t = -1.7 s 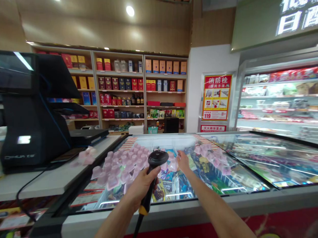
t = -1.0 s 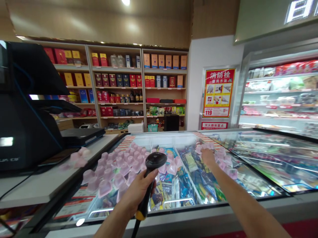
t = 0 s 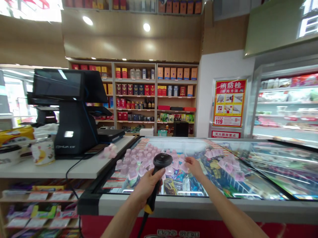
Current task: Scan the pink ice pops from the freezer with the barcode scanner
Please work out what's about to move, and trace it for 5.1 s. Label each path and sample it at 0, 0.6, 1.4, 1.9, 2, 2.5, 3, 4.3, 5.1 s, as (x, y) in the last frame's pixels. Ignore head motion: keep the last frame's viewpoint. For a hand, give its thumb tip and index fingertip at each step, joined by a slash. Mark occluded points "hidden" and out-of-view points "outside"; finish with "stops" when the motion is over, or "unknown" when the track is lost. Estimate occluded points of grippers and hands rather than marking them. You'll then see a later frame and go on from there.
black and yellow barcode scanner: (160, 169) (166, 170) (177, 167) (170, 170) (169, 170) (169, 168) (173, 165) (172, 165) (175, 163)
pink ice pop cup: hidden hidden (217, 162) (188, 159) (189, 159) (190, 162) (189, 160) hidden hidden
pink ice pop cup: hidden hidden hidden hidden hidden hidden hidden (196, 165) (193, 173)
left hand: (164, 168)/(162, 176) (172, 170)/(169, 178) (182, 167)/(179, 175) (174, 171)/(172, 178) (174, 170)/(171, 178) (174, 168)/(171, 175) (177, 165)/(175, 172) (177, 165)/(175, 172) (179, 162)/(177, 170)
right hand: (185, 163)/(184, 159) (206, 162)/(206, 156) (220, 158)/(220, 160) (191, 154)/(189, 157) (193, 155)/(191, 158) (194, 159)/(193, 161) (195, 161)/(196, 158) (200, 168)/(194, 161) (216, 162)/(216, 159)

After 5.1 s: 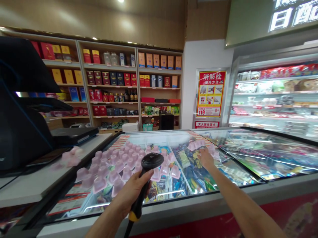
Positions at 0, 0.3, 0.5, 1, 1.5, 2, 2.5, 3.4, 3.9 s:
black and yellow barcode scanner: (149, 170) (145, 175) (145, 179) (141, 176) (148, 168) (151, 169) (146, 168) (148, 154) (145, 156)
pink ice pop cup: hidden hidden hidden hidden hidden (189, 149) (176, 150) hidden hidden
pink ice pop cup: hidden hidden hidden hidden hidden hidden hidden (189, 140) (176, 142)
left hand: (154, 169)/(152, 179) (151, 175)/(148, 184) (151, 180)/(147, 190) (147, 179)/(144, 190) (153, 168)/(151, 179) (156, 169)/(153, 177) (150, 168)/(148, 177) (152, 153)/(152, 161) (149, 154)/(150, 161)

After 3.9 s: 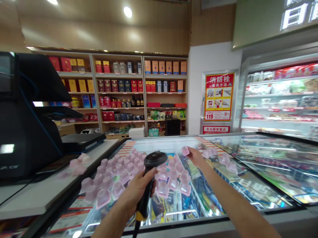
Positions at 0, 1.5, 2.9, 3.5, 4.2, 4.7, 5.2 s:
black and yellow barcode scanner: (152, 169) (145, 167) (148, 177) (153, 171) (161, 177) (157, 189) (159, 184)
pink ice pop cup: hidden (199, 148) (188, 156) hidden hidden hidden hidden
pink ice pop cup: hidden hidden hidden (202, 152) (192, 156) (195, 155) (194, 161)
left hand: (157, 167)/(157, 176) (150, 166)/(149, 174) (154, 177)/(152, 188) (158, 170)/(158, 179) (166, 178)/(164, 188) (165, 192)/(161, 204) (165, 183)/(162, 193)
right hand: (188, 148)/(185, 148) (201, 151)/(201, 147) (188, 154)/(188, 151) (204, 151)/(204, 145) (195, 152)/(195, 153) (197, 151)/(198, 152) (196, 156)/(196, 157)

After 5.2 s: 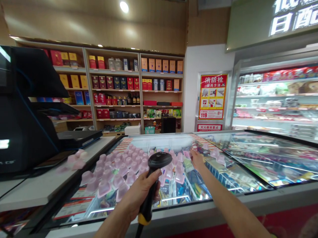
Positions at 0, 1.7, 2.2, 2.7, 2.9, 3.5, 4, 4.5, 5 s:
black and yellow barcode scanner: (157, 170) (166, 155) (170, 166) (172, 163) (175, 159) (179, 157) (178, 164) (174, 159) (176, 157)
pink ice pop cup: hidden (214, 153) (190, 147) (195, 147) hidden hidden hidden hidden hidden
pink ice pop cup: hidden hidden hidden hidden hidden (205, 150) (191, 144) (191, 164) hidden
left hand: (162, 169)/(160, 178) (172, 154)/(170, 161) (176, 165)/(175, 173) (179, 162)/(175, 170) (182, 158)/(179, 166) (183, 155)/(183, 163) (183, 161)/(182, 170) (181, 156)/(178, 165) (180, 154)/(180, 162)
right hand: (189, 150)/(190, 151) (213, 155)/(213, 152) (192, 143)/(193, 145) (192, 150)/(192, 148) (190, 157)/(189, 153) (204, 149)/(205, 149) (194, 143)/(194, 143) (194, 166)/(191, 161) (212, 149)/(214, 144)

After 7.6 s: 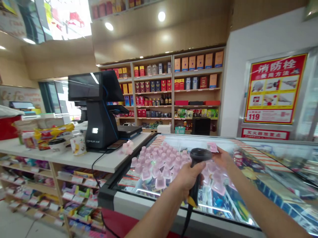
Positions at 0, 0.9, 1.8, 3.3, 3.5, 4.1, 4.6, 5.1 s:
black and yellow barcode scanner: (198, 163) (187, 178) (192, 172) (194, 170) (192, 174) (198, 177) (209, 180) (199, 171)
pink ice pop cup: (213, 147) (233, 183) hidden hidden hidden hidden hidden hidden
pink ice pop cup: hidden hidden hidden hidden (237, 170) (232, 162) (234, 158) hidden
left hand: (206, 163)/(204, 170) (193, 178)/(190, 187) (198, 173)/(197, 180) (202, 175)/(198, 182) (199, 177)/(196, 183) (205, 183)/(201, 190) (215, 187)/(211, 192) (206, 175)/(202, 183)
right hand: (215, 146)/(213, 145) (234, 187)/(231, 177) (242, 162)/(240, 160) (234, 175)/(231, 169) (239, 166)/(235, 165) (238, 157)/(236, 158) (238, 155)/(239, 156) (257, 174)/(255, 170)

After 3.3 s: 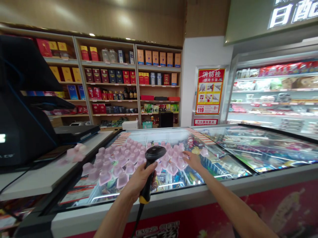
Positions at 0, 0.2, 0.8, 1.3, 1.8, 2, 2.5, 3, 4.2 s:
black and yellow barcode scanner: (153, 161) (150, 164) (154, 165) (163, 165) (157, 160) (155, 160) (151, 163) (153, 163) (152, 157)
pink ice pop cup: hidden (187, 152) (184, 146) (185, 143) hidden hidden hidden hidden hidden
left hand: (158, 163)/(156, 170) (155, 166)/(153, 172) (160, 168)/(157, 176) (167, 169)/(165, 175) (162, 162)/(160, 169) (160, 161)/(158, 169) (156, 164)/(154, 172) (158, 166)/(155, 173) (157, 158)/(155, 166)
right hand: (186, 156)/(184, 152) (189, 148)/(186, 148) (188, 141)/(186, 142) (188, 140)/(188, 141) (199, 151)/(198, 148) (199, 148)/(199, 145) (185, 145)/(184, 142) (185, 141)/(184, 140) (186, 140)/(183, 140)

